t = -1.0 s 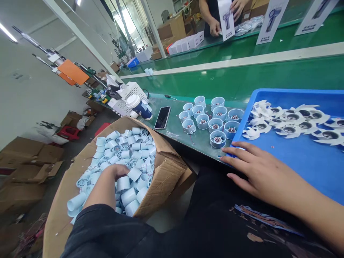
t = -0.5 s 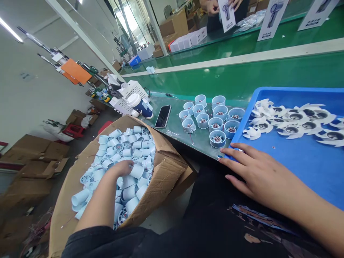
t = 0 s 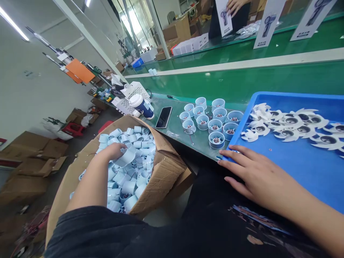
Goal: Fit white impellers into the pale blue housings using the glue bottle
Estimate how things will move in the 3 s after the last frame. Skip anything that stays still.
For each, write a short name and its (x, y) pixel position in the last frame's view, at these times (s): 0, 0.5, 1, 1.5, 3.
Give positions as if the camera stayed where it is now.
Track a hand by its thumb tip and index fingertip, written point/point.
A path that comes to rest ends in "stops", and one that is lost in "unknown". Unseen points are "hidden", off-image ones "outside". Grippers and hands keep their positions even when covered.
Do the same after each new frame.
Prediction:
bunch of pale blue housings: (126, 156) (149, 116) (179, 112) stops
left hand: (126, 153)/(125, 151) (142, 120)/(145, 116) (179, 112)/(179, 102) (147, 160)/(144, 160) unknown

